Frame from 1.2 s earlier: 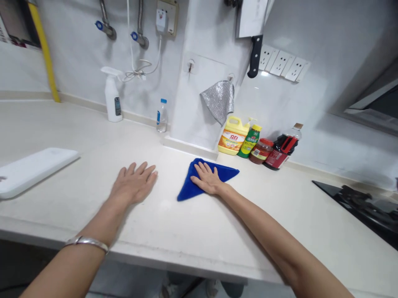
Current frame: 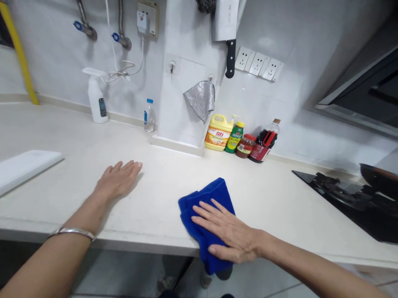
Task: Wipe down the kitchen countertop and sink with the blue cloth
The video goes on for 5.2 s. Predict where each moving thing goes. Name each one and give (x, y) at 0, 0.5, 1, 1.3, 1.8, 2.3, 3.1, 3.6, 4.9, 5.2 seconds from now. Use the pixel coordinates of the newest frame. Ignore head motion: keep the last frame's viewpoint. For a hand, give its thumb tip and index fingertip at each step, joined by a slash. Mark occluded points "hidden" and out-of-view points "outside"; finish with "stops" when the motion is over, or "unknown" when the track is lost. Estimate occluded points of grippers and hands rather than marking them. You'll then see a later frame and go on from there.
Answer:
blue cloth: (208, 219) (215, 187) (178, 180) (155, 176) (158, 185) (164, 186) (130, 160) (91, 175) (202, 192) (182, 174)
left hand: (139, 166)/(135, 163) (140, 168)/(136, 164) (141, 167)/(137, 165) (139, 168)/(136, 164) (145, 177)/(139, 166) (183, 187)/(182, 174) (152, 159)/(152, 153) (123, 168)/(120, 159) (214, 202)/(218, 194) (197, 180)/(199, 174)
right hand: (209, 253)/(192, 220) (204, 185)/(203, 174) unknown

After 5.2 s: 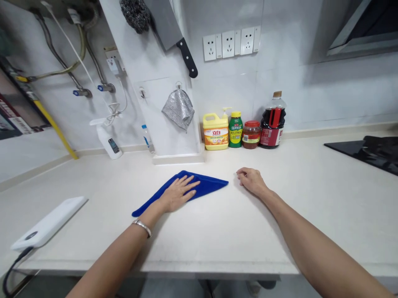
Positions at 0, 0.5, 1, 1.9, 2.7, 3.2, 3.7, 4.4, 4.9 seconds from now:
blue cloth: (181, 189) (135, 187) (124, 190) (170, 202) (208, 221) (191, 184) (150, 185) (166, 206) (214, 205)
left hand: (196, 191)/(200, 183) (155, 179)/(155, 173) (143, 178)/(136, 175) (190, 202)/(190, 188) (214, 233)/(225, 218) (207, 185)/(203, 171) (168, 181)/(162, 173) (184, 207)/(180, 191) (230, 213)/(228, 193)

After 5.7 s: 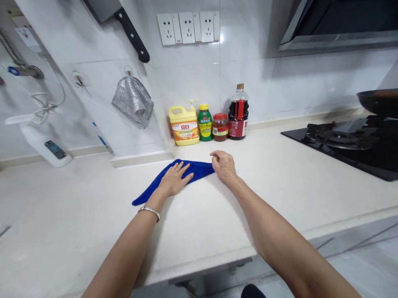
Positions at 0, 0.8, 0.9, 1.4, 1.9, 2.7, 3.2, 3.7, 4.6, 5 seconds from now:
blue cloth: (176, 175) (149, 205) (154, 210) (180, 204) (192, 175) (184, 197) (198, 209) (209, 178) (195, 163) (194, 186)
left hand: (193, 174)/(188, 165) (168, 206)/(166, 188) (173, 215)/(173, 193) (198, 211)/(197, 190) (210, 174)/(204, 165) (207, 200)/(200, 182) (220, 214)/(215, 191) (222, 181)/(218, 168) (206, 163)/(198, 157) (195, 184)/(197, 176)
right hand: (215, 158)/(209, 155) (214, 165)/(210, 167) (214, 165)/(210, 166) (212, 165)/(208, 165) (205, 161)/(199, 159) (215, 155)/(209, 153) (198, 167)/(193, 165) (161, 205)/(155, 199) (168, 192)/(171, 195) (190, 172)/(185, 165)

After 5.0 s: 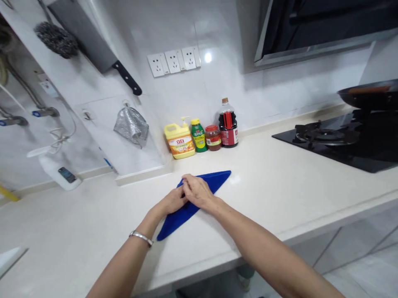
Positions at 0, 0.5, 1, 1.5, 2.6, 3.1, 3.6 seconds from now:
blue cloth: (190, 197) (192, 199) (195, 227) (196, 199) (287, 169) (301, 196) (213, 210)
left hand: (191, 195)/(193, 187) (153, 194)/(157, 188) (156, 198)/(158, 192) unknown
right hand: (185, 184)/(180, 178) (177, 202)/(183, 186) (180, 226)/(187, 203) (178, 205)/(182, 190) (271, 165)/(270, 158) (280, 195)/(277, 179) (198, 225)/(193, 201)

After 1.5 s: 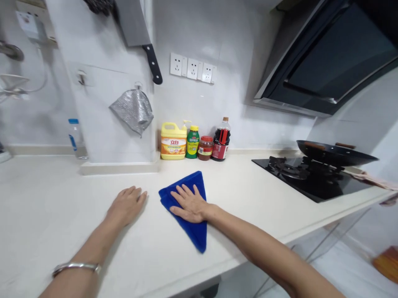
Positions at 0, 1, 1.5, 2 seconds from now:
blue cloth: (188, 204) (265, 189) (278, 213) (210, 217)
right hand: (170, 208)/(172, 192) (254, 184)/(252, 178) (263, 210)/(259, 196) (194, 232)/(187, 205)

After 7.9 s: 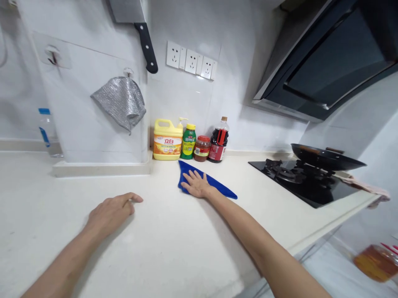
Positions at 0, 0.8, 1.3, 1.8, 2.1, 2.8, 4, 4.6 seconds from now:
blue cloth: (200, 181) (256, 189) (230, 232) (182, 188) (190, 175) (226, 189) (183, 179) (225, 180)
right hand: (180, 182)/(184, 173) (242, 187)/(242, 180) (221, 256)/(210, 223) (161, 198)/(164, 184) (175, 178)/(179, 170) (215, 194)/(215, 183) (164, 181)/(169, 172) (213, 179)/(214, 173)

